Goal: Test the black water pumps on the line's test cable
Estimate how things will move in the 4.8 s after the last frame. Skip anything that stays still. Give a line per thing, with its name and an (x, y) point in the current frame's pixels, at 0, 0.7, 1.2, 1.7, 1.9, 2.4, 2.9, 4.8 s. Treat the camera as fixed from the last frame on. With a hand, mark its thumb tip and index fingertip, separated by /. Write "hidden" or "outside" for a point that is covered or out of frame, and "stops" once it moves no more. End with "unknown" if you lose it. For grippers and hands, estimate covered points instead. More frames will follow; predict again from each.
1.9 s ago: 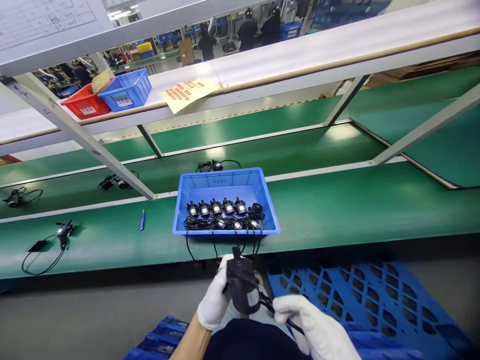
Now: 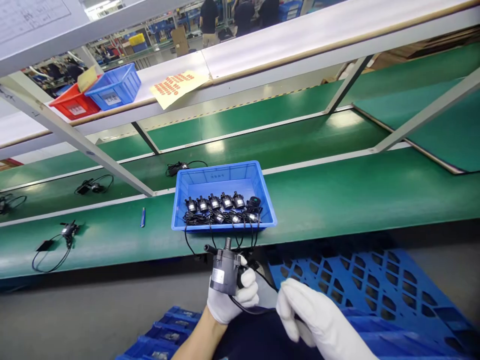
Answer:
black water pump with cable: (226, 270) (270, 251) (308, 179) (338, 123) (320, 109) (295, 114) (252, 141) (214, 159)
black water pump with cable: (254, 204) (254, 204) (254, 204) (254, 204) (254, 204) (254, 204) (254, 204) (244, 269)
left hand: (226, 252)/(248, 266) (262, 276)/(260, 288) (223, 281)/(228, 271) (215, 189)/(226, 189) (222, 143)/(233, 145) (229, 134)/(239, 134) (237, 154)/(234, 153) (221, 239)/(254, 256)
right hand: (276, 283)/(285, 324) (283, 225)/(254, 245) unknown

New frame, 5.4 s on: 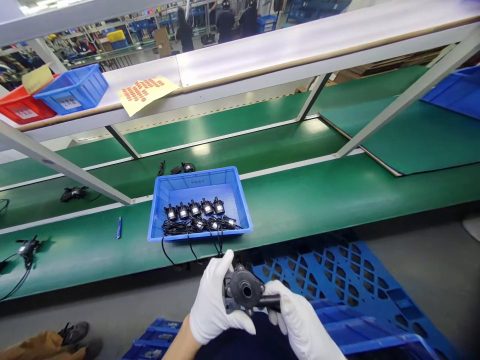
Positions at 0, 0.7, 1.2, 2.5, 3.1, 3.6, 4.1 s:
black water pump with cable: (245, 289) (256, 284) (218, 278) hidden hidden (248, 129) (225, 152)
left hand: (252, 339)/(227, 252) (203, 283)/(229, 258) (212, 257)/(237, 270) (206, 275)/(218, 305) (171, 289)/(181, 279) (201, 141)/(202, 139) (205, 160)/(204, 159)
right hand: (279, 296)/(265, 315) (268, 257)/(279, 289) (250, 287)/(252, 325) unknown

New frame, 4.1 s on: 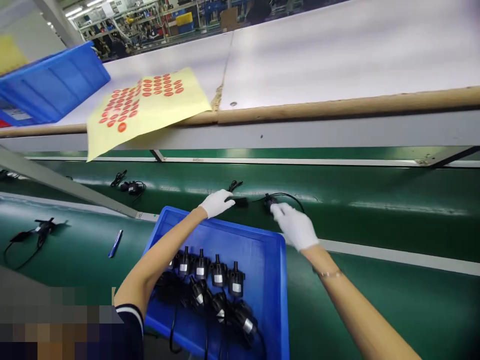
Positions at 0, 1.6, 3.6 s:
black water pump with cable: (271, 204) (124, 195) (124, 195)
black water pump with cable: (236, 282) outside outside
left hand: (234, 201)/(233, 196) outside unknown

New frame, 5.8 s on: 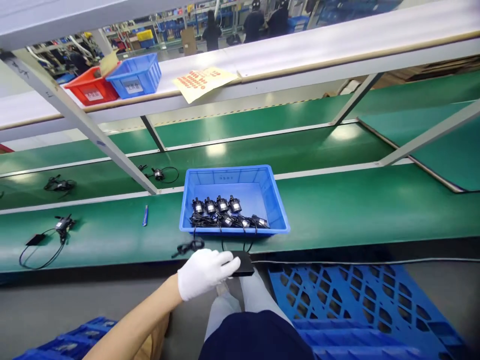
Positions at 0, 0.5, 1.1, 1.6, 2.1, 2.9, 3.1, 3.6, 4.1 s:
black water pump with cable: hidden (285, 134) (161, 169) stops
black water pump with cable: (234, 205) (234, 205) (234, 205) (231, 206) (245, 190) (236, 254) (248, 274) (304, 288) (334, 281)
left hand: (226, 270)/(237, 264) (227, 130)/(230, 129) (223, 145)/(223, 148) (231, 185)/(233, 188) (242, 176)/(251, 186) (225, 240)/(248, 254) (230, 258)/(253, 258) (318, 352)/(269, 248) (274, 266)/(287, 254)

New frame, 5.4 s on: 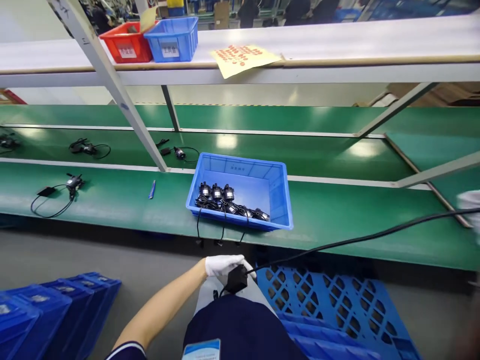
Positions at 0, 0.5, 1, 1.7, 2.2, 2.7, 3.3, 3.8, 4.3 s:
black water pump with cable: hidden (403, 94) (294, 120) (250, 144) stops
black water pump with cable: (228, 193) (228, 193) (230, 188) (232, 182) (239, 170) (236, 220) (265, 277) (295, 275) (281, 268)
left hand: (247, 256)/(249, 279) (253, 136)/(248, 137) (266, 143)/(262, 143) (232, 166)/(233, 170) (229, 169)/(234, 172) (230, 211)/(248, 223) (265, 316)/(249, 248) (301, 317)/(266, 239) (264, 246)/(280, 252)

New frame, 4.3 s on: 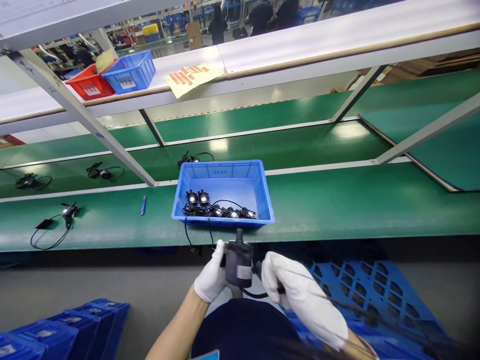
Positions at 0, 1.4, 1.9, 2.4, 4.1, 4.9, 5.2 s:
black water pump with cable: (239, 263) hidden (320, 111) (260, 142) (216, 148) stops
black water pump with cable: (203, 198) (203, 198) (203, 198) (203, 198) (226, 242) (260, 268) (257, 266)
left hand: (226, 245)/(246, 248) (215, 264)/(220, 258) (235, 125)/(232, 129) (247, 146)/(244, 149) (211, 222)/(234, 234) (278, 301)/(250, 229) (271, 300)/(238, 227)

